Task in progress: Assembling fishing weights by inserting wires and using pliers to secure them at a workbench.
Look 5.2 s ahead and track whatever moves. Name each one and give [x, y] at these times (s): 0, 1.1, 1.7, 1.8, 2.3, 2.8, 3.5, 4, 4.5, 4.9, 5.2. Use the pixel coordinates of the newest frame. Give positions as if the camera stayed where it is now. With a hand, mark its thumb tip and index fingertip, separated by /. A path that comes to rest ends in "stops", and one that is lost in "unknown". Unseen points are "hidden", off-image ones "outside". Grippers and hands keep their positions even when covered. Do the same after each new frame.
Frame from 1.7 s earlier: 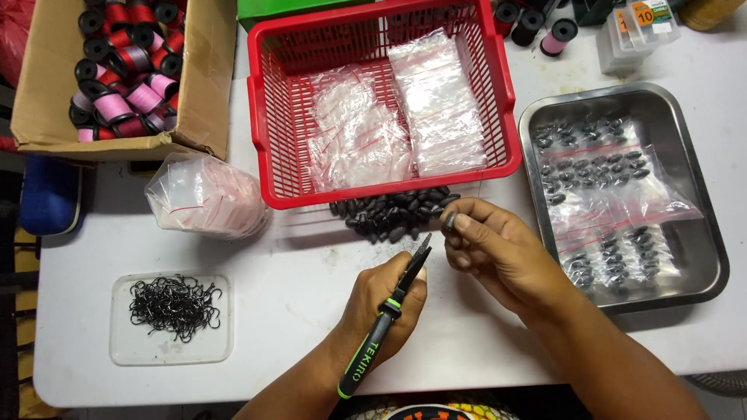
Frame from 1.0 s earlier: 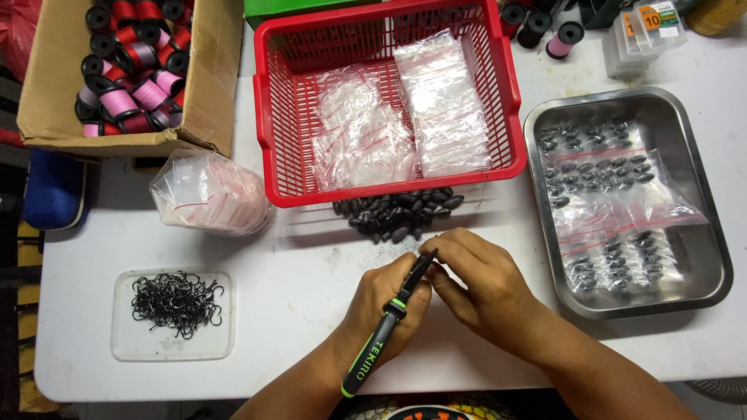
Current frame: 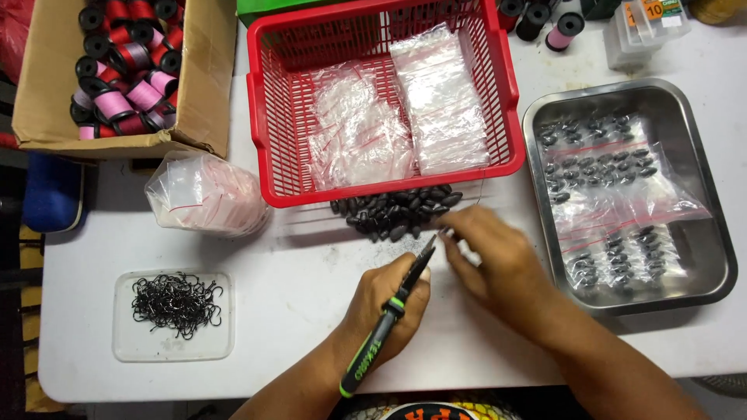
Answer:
black and green pliers: [393, 307] [369, 301] [376, 317] [379, 319] [396, 317] [394, 299] [400, 304] [396, 303] [370, 302] [374, 290] [379, 285]
dark oval fishing weight: [447, 231] [456, 220] [447, 225] [443, 227] [445, 217] [431, 242] [445, 237] [436, 249] [449, 228] [439, 234] [436, 237]
left hand: [421, 279]/[417, 293] [405, 255]/[396, 281] [410, 271]/[416, 225] [414, 273]/[419, 226] [429, 280]/[433, 230] [426, 266]/[417, 281] [429, 274]/[416, 291] [423, 276]/[420, 283] [404, 251]/[417, 256] [419, 243]/[420, 242] [439, 247]/[427, 244]
right hand: [443, 240]/[434, 224] [462, 224]/[452, 217] [455, 225]/[439, 222] [450, 227]/[438, 223] [453, 216]/[444, 212] [434, 256]/[427, 241] [444, 249]/[434, 228] [437, 265]/[426, 250] [456, 228]/[441, 227] [446, 227]/[425, 230] [443, 230]/[424, 234]

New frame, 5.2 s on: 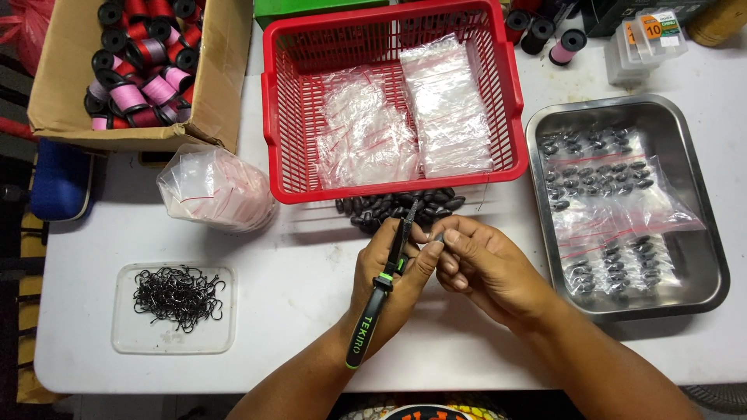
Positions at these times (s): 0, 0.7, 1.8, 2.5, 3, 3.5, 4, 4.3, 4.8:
black and green pliers: [383, 282] [398, 290] [395, 298] [392, 296] [400, 296] [401, 297] [378, 290] [383, 284] [385, 281]
dark oval fishing weight: [440, 238] [446, 234] [467, 217] [453, 225] [442, 245] [444, 242] [450, 230] [438, 239] [441, 240]
left hand: [443, 247]/[431, 244] [431, 258]/[422, 276] [424, 268]/[411, 287] [421, 267]/[409, 285] [423, 275]/[419, 285] [426, 274]/[418, 286] [416, 248]/[408, 267] [428, 243]/[414, 269] [430, 244]/[415, 267]
right hand: [446, 232]/[427, 235] [448, 244]/[439, 227] [463, 226]/[460, 213] [457, 230]/[445, 221] [440, 255]/[431, 242] [442, 255]/[432, 239] [456, 231]/[444, 228] [446, 237]/[428, 230] [448, 239]/[432, 230]

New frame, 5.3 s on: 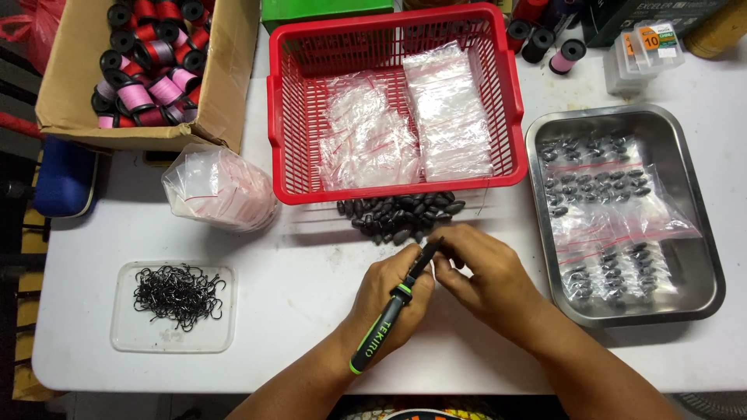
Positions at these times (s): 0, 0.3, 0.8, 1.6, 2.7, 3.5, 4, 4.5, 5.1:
dark oval fishing weight: [442, 243] [449, 245] [457, 234] [439, 245] [460, 229] [448, 241] [468, 221] [460, 229] [450, 236]
right hand: [437, 256]/[431, 242] [440, 259]/[434, 235] [458, 238]/[452, 229] [439, 258]/[431, 243] [464, 231]/[456, 219] [446, 250]/[439, 231] [471, 224]/[460, 217] [465, 229]/[457, 222] [447, 249]/[442, 231]

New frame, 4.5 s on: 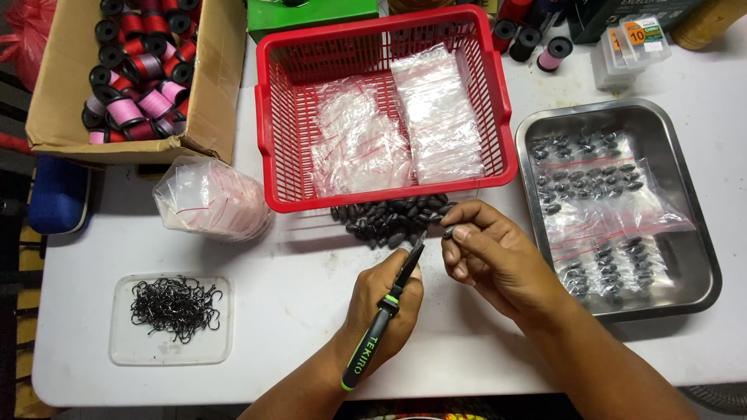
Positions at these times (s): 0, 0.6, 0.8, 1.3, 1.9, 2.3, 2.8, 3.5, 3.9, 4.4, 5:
black and green pliers: [389, 304] [396, 308] [400, 310] [391, 305] [397, 307] [400, 309] [378, 303] [385, 304] [387, 306] [402, 312] [400, 313]
dark oval fishing weight: [449, 232] [440, 240] [457, 225] [455, 230] [439, 248] [447, 239] [464, 222] [465, 222] [462, 224] [448, 236] [464, 219]
left hand: [414, 275]/[404, 291] [417, 287]/[407, 294] [421, 286]/[409, 295] [413, 280]/[403, 293] [416, 285]/[409, 293] [420, 288]/[410, 295] [406, 261]/[404, 278] [415, 265]/[405, 285] [417, 266]/[405, 288] [421, 285]/[413, 288] [423, 284]/[418, 292]
right hand: [454, 232]/[447, 225] [438, 253]/[432, 234] [455, 231]/[449, 215] [462, 227]/[455, 222] [437, 258]/[429, 236] [447, 251]/[435, 234] [472, 221]/[461, 219] [472, 222]/[458, 218] [471, 221]/[457, 219] [447, 246]/[441, 231] [463, 230]/[460, 217]

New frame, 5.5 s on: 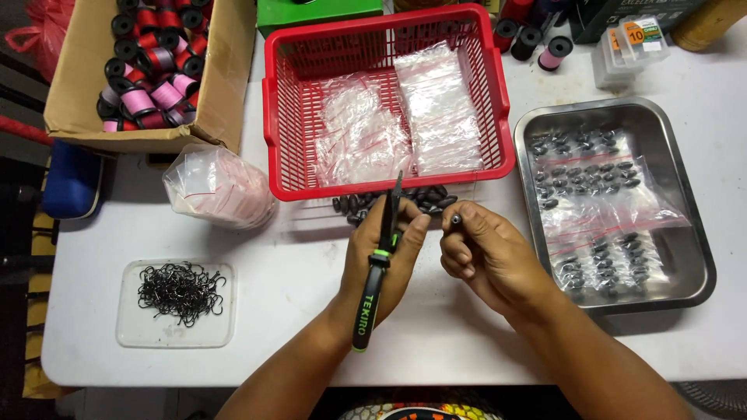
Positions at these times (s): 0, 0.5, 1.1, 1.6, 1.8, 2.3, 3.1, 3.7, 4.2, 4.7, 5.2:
black and green pliers: [379, 259] [391, 246] [386, 247] [388, 247] [387, 251] [382, 251] [382, 255] [387, 257] [392, 261] [403, 265] [410, 271]
dark oval fishing weight: [455, 219] [456, 221] [450, 224] [451, 223] [458, 210] [495, 194] [493, 191] [490, 192] [487, 197] [480, 202] [472, 207]
left hand: [423, 216]/[419, 221] [459, 217]/[449, 217] [443, 217]/[443, 218] [447, 220]/[444, 220] [441, 222]/[434, 224] [431, 215]/[428, 226] [434, 218]/[431, 231] [437, 222]/[434, 235] [441, 223]/[439, 237] [443, 230]/[438, 245] [445, 233]/[442, 249]
right hand: [465, 203]/[444, 223] [461, 206]/[440, 229] [455, 202]/[430, 229] [455, 203]/[434, 232] [466, 203]/[454, 202] [505, 196]/[492, 181] [496, 197]/[483, 182] [491, 198]/[486, 181] [487, 204]/[495, 191] [483, 207]/[477, 197] [471, 216]/[465, 201]

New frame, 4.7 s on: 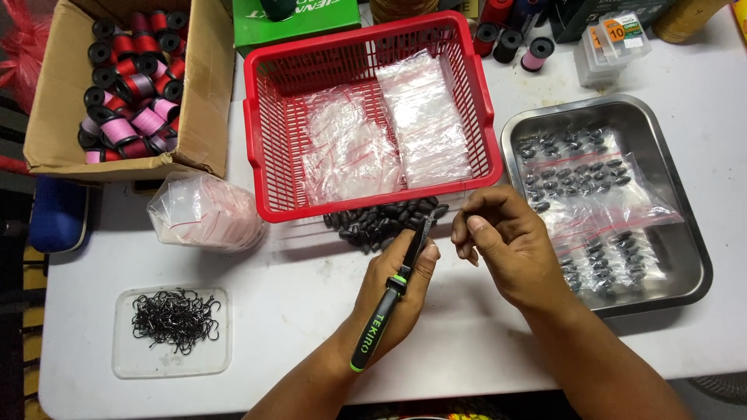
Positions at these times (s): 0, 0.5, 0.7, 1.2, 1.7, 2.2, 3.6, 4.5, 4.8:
black and green pliers: [396, 285] [403, 290] [403, 291] [401, 292] [410, 300] [411, 300] [413, 304] stops
dark oval fishing weight: [469, 216] [462, 220] [474, 212] [455, 228] [458, 237] [455, 250] [464, 240] [454, 251] [461, 250]
left hand: [433, 247]/[430, 261] [436, 251]/[435, 265] [436, 252]/[434, 266] [436, 254]/[443, 254] [444, 262]/[430, 283] [444, 266]/[445, 272] [444, 271]/[434, 286] [445, 268]/[435, 285] [443, 275]/[433, 289]
right hand: [472, 221]/[466, 211] [462, 230]/[455, 214] [477, 220]/[465, 208] [453, 241]/[448, 219] [452, 244]/[450, 232] [443, 262]/[438, 238] [457, 246]/[457, 234] [451, 262]/[445, 241] [449, 258]/[448, 245]

